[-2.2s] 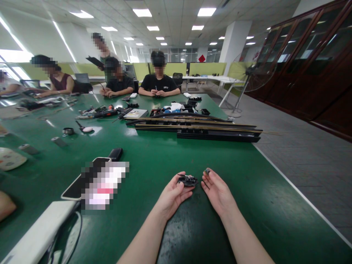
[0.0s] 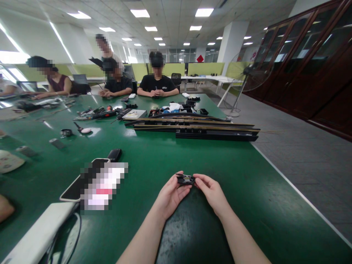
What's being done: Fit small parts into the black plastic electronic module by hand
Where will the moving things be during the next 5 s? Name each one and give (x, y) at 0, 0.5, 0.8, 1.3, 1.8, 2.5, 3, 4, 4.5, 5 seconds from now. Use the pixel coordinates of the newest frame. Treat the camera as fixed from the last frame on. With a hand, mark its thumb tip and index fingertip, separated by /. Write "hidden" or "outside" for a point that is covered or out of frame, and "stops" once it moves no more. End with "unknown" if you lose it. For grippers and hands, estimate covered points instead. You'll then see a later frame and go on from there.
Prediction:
left hand: (177, 178)/(181, 172) (181, 180)/(182, 173) (181, 180)/(179, 172) (180, 179)/(179, 173) (180, 178)/(180, 173) (180, 178)/(180, 175) (180, 178)/(180, 174) (183, 182)/(183, 174) (185, 183)/(184, 174) unknown
right hand: (196, 179)/(193, 176) (196, 178)/(194, 175) (196, 178)/(194, 174) (196, 178)/(194, 176) (196, 178)/(193, 175) (196, 178)/(193, 175) (196, 178)/(193, 176) (192, 186)/(189, 179) (192, 187)/(190, 182) (195, 182)/(194, 176)

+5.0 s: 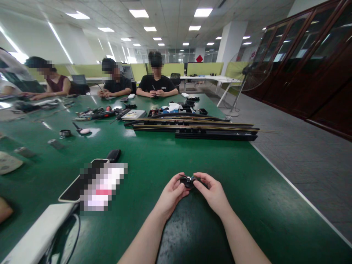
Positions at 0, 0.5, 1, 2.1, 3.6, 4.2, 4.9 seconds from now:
small gray metal part: (193, 178) (200, 173) (207, 169) (210, 169) (187, 179) stops
right hand: (195, 182)/(194, 176) (201, 175)/(202, 171) (208, 172)/(208, 169) (212, 170)/(212, 169) (192, 186)/(190, 179) (191, 188)/(188, 178) (192, 184)/(193, 174)

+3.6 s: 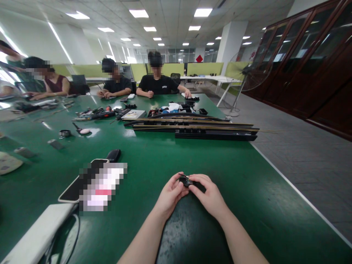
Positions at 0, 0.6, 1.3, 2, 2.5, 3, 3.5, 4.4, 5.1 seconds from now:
left hand: (184, 182)/(183, 174) (183, 182)/(182, 175) (178, 178)/(181, 174) (179, 178)/(181, 173) (178, 178)/(181, 173) (174, 175)/(178, 174) stops

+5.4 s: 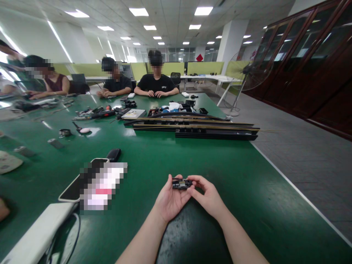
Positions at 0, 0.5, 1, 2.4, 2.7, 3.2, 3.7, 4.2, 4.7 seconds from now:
small gray metal part: (183, 184) (182, 184) (182, 184) (183, 185) (185, 187) (186, 189) (189, 184) (193, 178) (200, 174)
right hand: (189, 189)/(187, 179) (190, 189)/(187, 179) (189, 189)/(187, 179) (189, 190)/(188, 179) (188, 193)/(186, 181) (188, 193)/(184, 187) (190, 189)/(188, 182) (194, 183)/(194, 177) (202, 176)/(202, 172)

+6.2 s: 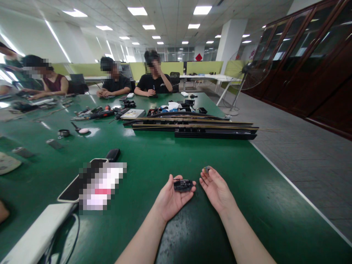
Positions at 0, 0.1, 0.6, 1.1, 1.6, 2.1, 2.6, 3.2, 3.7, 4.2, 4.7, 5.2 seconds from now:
black plastic electronic module: (183, 186) (183, 186) (183, 185) (184, 187) (183, 188) (184, 184) (184, 185) (183, 173) stops
small gray metal part: (207, 169) (207, 169) (205, 169) (191, 178) (185, 189) (185, 186) (186, 186) (184, 174) (187, 172) (186, 175) (190, 170) (196, 164)
left hand: (174, 175)/(184, 179) (174, 175)/(184, 179) (174, 174)/(184, 180) (174, 175)/(182, 179) (175, 176)/(183, 181) (175, 174)/(183, 177) (176, 174)/(184, 178) (176, 164)/(183, 168) (179, 163)/(185, 166) stops
right hand: (209, 170)/(209, 168) (209, 170)/(209, 168) (208, 170)/(207, 168) (192, 183)/(192, 176) (187, 193)/(182, 188) (188, 187)/(186, 178) (199, 170)/(193, 172) (207, 167)/(200, 171) (197, 167)/(193, 164) (188, 178)/(186, 173) (191, 171)/(191, 167) (198, 165)/(199, 163)

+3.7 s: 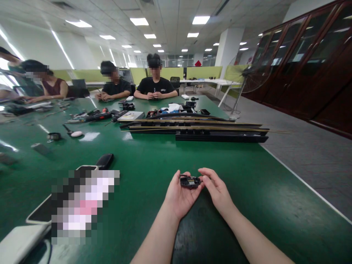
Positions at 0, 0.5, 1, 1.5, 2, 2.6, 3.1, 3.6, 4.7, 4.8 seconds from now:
small gray metal part: (191, 183) (191, 185) (195, 179) (203, 172) (211, 168) (215, 166) (215, 166) (214, 166) (200, 172) (193, 177)
right hand: (203, 176)/(198, 172) (193, 190)/(190, 183) (197, 181)/(196, 175) (205, 174)/(205, 170) (214, 167)/(212, 164) (218, 165)/(216, 164) (217, 165)/(216, 165) (217, 165)/(215, 164) (201, 176)/(201, 169) (196, 181)/(194, 175)

